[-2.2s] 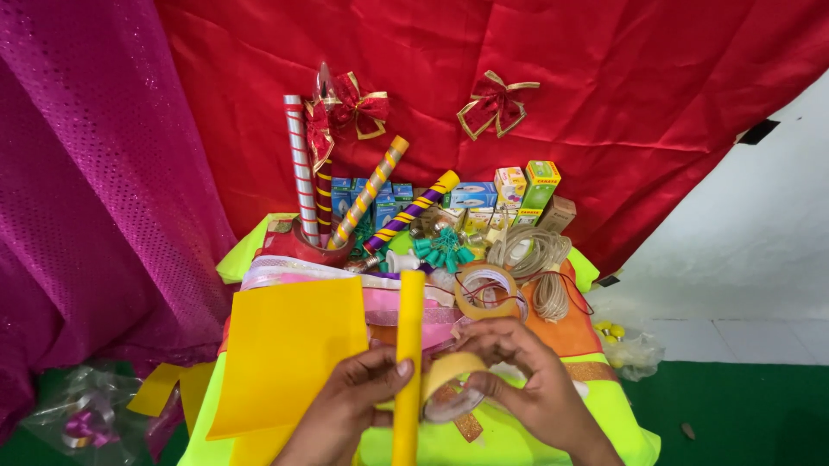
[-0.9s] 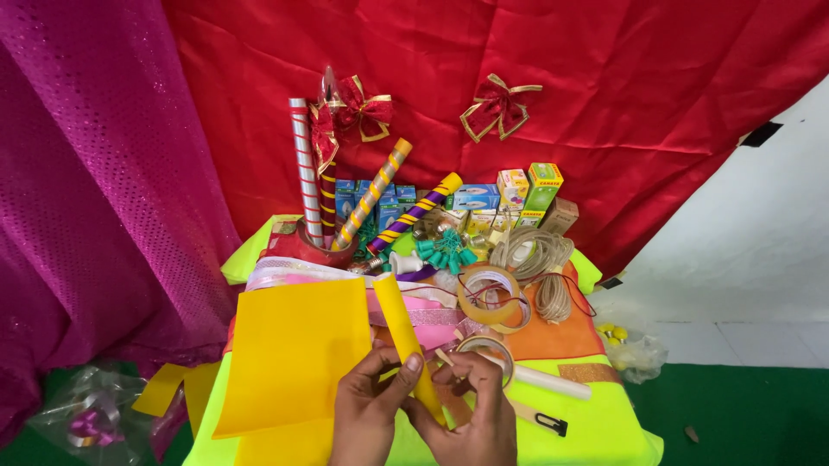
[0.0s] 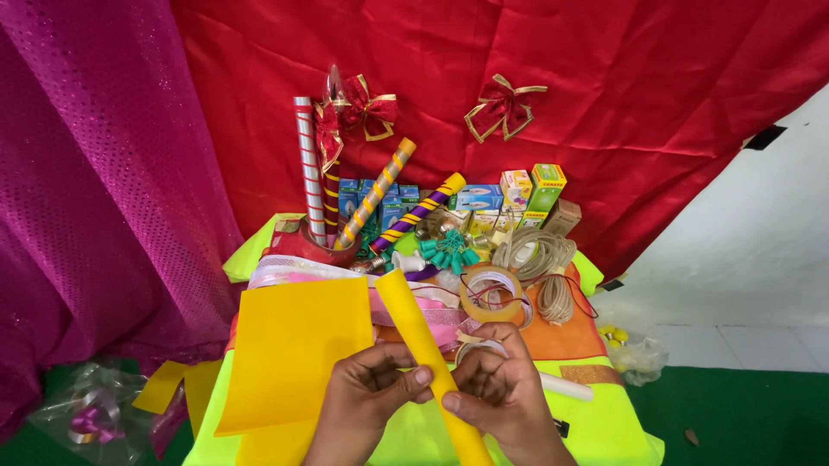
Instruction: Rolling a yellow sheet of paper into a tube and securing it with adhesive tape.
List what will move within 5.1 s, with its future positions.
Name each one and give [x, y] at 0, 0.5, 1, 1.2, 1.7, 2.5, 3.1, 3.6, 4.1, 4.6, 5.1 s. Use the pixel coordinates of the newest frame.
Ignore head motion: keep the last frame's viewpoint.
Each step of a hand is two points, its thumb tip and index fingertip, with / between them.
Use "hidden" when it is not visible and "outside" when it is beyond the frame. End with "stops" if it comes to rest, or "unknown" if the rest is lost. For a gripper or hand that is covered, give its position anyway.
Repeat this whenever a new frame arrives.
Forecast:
rolled yellow paper tube: [437, 373] [431, 376] [434, 379] [435, 384] [427, 401] [437, 379] [432, 433] [432, 424] [433, 402] [425, 382] [427, 382]
small piece of beige tape: [469, 339] [457, 343] [458, 345] [458, 344] [449, 358] [432, 382] [420, 399] [417, 395] [452, 360] [457, 380] [442, 399]
left hand: [429, 378]/[428, 359] [429, 376]/[427, 366] [432, 379]/[430, 356] [433, 398]/[443, 368] [432, 418]/[441, 390] [442, 395]/[448, 367] [432, 432]/[419, 426] [441, 432]/[434, 407] [436, 410]/[447, 387] [428, 388]/[432, 375] [428, 393]/[429, 379]
right hand: [445, 398]/[472, 343] [442, 390]/[458, 348] [444, 394]/[459, 347] [454, 398]/[460, 348] [451, 413]/[447, 362] [459, 384]/[461, 349] [452, 432]/[430, 401] [459, 426]/[434, 399] [448, 405]/[468, 361] [468, 384]/[467, 378] [445, 401]/[445, 397]

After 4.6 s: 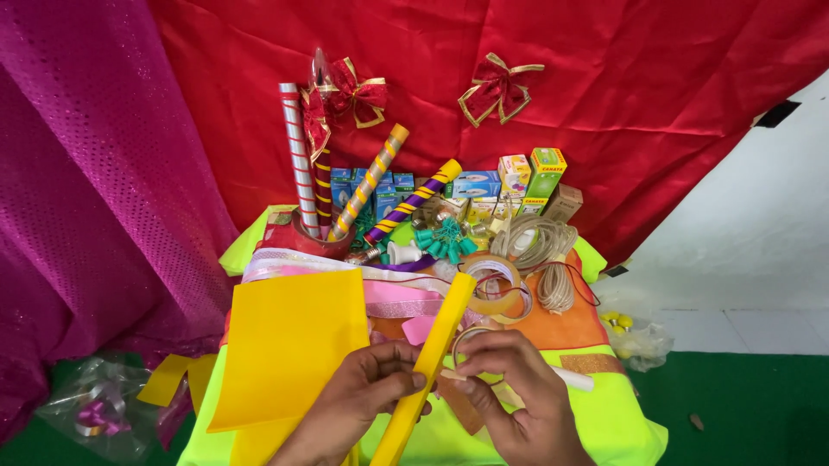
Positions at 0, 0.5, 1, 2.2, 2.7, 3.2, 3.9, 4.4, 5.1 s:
small piece of beige tape: [452, 374] [437, 394] [430, 393] [436, 392] hidden hidden hidden hidden hidden
left hand: [426, 381]/[430, 368] [426, 386]/[426, 372] [427, 389]/[427, 368] [434, 395]/[430, 377] stops
right hand: [464, 378]/[462, 372] [441, 396]/[441, 392] [436, 393]/[434, 387] [440, 393]/[443, 397] stops

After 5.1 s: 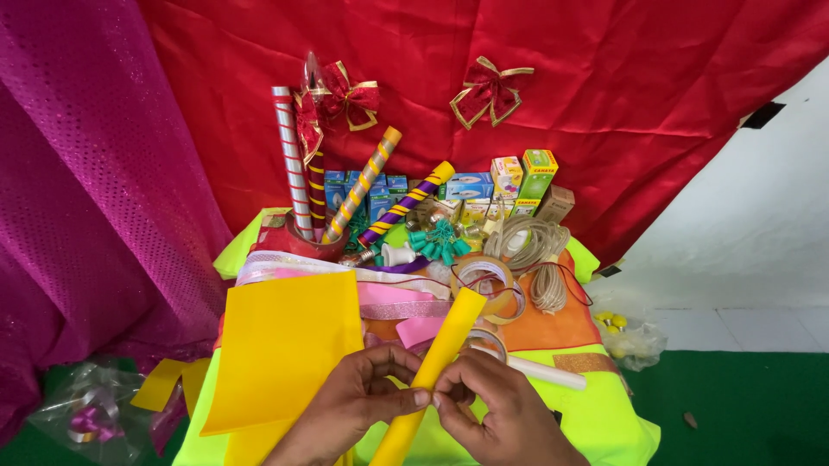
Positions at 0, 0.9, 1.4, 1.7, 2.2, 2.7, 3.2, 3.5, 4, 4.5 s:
rolled yellow paper tube: [424, 382] [423, 388] [422, 392] [419, 396] [420, 398] [414, 373] [425, 365] stops
left hand: [430, 399]/[425, 376] [432, 404]/[424, 381] [434, 410]/[424, 386] [431, 413]/[423, 389] [435, 415]/[424, 390] [420, 376]/[415, 365] [428, 375]/[415, 353] [433, 377]/[423, 347] [431, 375]/[432, 351] [430, 375]/[433, 348]
right hand: [435, 399]/[443, 400] [435, 401]/[442, 402] [429, 404]/[443, 409] [426, 409]/[441, 411] [426, 409]/[442, 413] [454, 361]/[454, 364] [437, 367]/[440, 366] [441, 366]/[444, 365] [440, 360]/[442, 368] [436, 366]/[438, 364]

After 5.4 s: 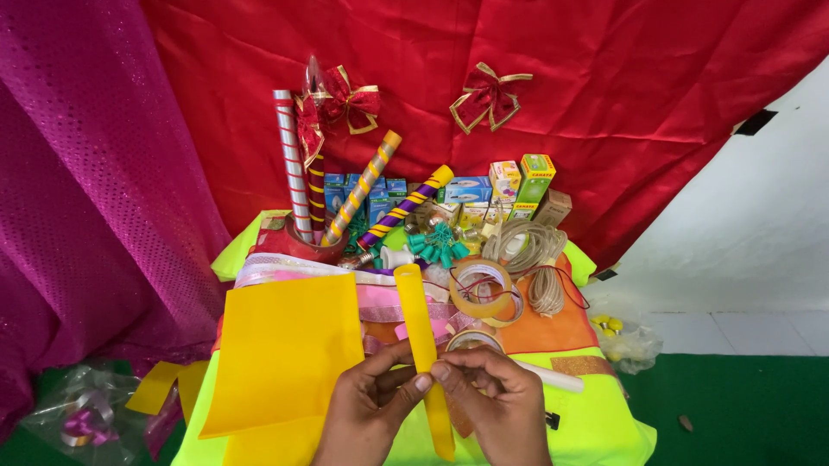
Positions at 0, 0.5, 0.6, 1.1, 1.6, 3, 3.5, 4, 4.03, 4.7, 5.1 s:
rolled yellow paper tube: [425, 362] [426, 364] [427, 365] [429, 365] [431, 369] [419, 368] [421, 370] [420, 371] [421, 372] [420, 399] [412, 406]
left hand: [433, 381]/[435, 343] [431, 381]/[438, 345] [430, 381]/[437, 344] [432, 381]/[443, 343] [437, 394]/[453, 353] [418, 369]/[439, 351] [421, 373]/[434, 354] [422, 374]/[433, 355] [425, 375]/[435, 355] [439, 389]/[434, 380] [444, 395]/[445, 378]
right hand: [438, 374]/[440, 361] [437, 375]/[440, 363] [436, 375]/[442, 365] [436, 376]/[453, 367] [440, 379]/[449, 369] [420, 393]/[429, 365] [438, 373]/[436, 369] [438, 370]/[433, 368] [439, 370]/[436, 369] [440, 373]/[445, 363] [462, 354]/[464, 337]

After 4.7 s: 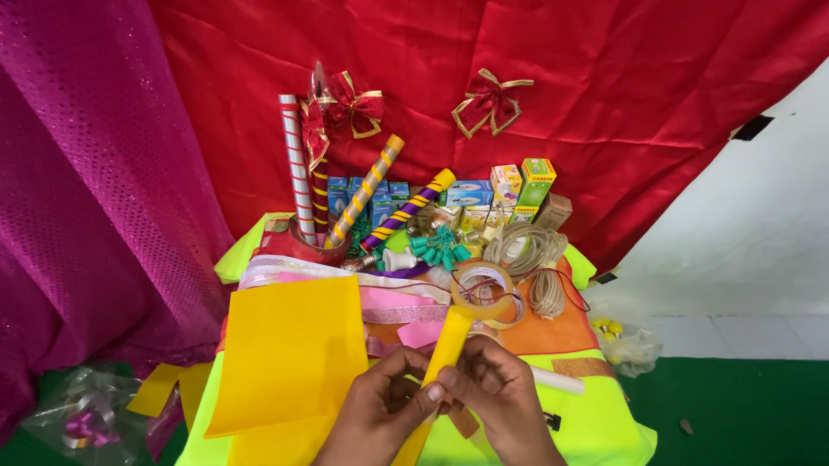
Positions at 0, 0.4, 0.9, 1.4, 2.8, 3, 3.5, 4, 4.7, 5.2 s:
rolled yellow paper tube: [424, 399] [415, 406] [417, 414] [413, 414] [382, 404] [379, 405] [374, 403] stops
narrow beige masking tape roll: [477, 357] hidden hidden hidden [476, 351] [451, 347] [424, 353] stops
left hand: [442, 388]/[437, 380] [447, 394]/[447, 378] [440, 390]/[435, 394] [445, 392]/[435, 391] [384, 335]/[421, 337] [378, 331]/[416, 330] [411, 352]/[404, 359] [421, 366]/[419, 357] [422, 364]/[416, 344] [421, 363]/[414, 344]
right hand: [443, 373]/[448, 363] [464, 355]/[466, 338] [458, 362]/[454, 336] [456, 363]/[460, 348] [461, 371]/[462, 350] [449, 358]/[453, 338] [427, 390]/[435, 357] [433, 379]/[443, 349] [431, 381]/[440, 355] [431, 383]/[439, 359]

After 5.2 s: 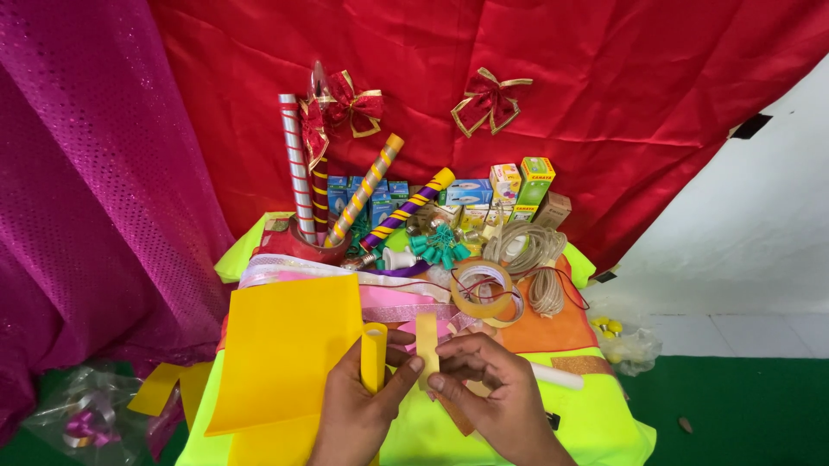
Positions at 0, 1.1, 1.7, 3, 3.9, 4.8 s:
rolled yellow paper tube: [372, 401] [385, 405] [390, 413] [366, 400] [376, 404] [360, 414]
narrow beige masking tape roll: [427, 352] [399, 350] [410, 356] [432, 368] [422, 357] [429, 352]
left hand: [421, 361]/[413, 342] [423, 385]/[418, 344] [430, 397]/[425, 346] [419, 369]/[407, 359] [397, 387]/[414, 363] [395, 401]/[421, 366]
right hand: [431, 381]/[439, 357] [439, 367]/[434, 356] [448, 377]/[450, 372] [438, 381]/[442, 355] [426, 376]/[430, 359] [433, 377]/[431, 360]

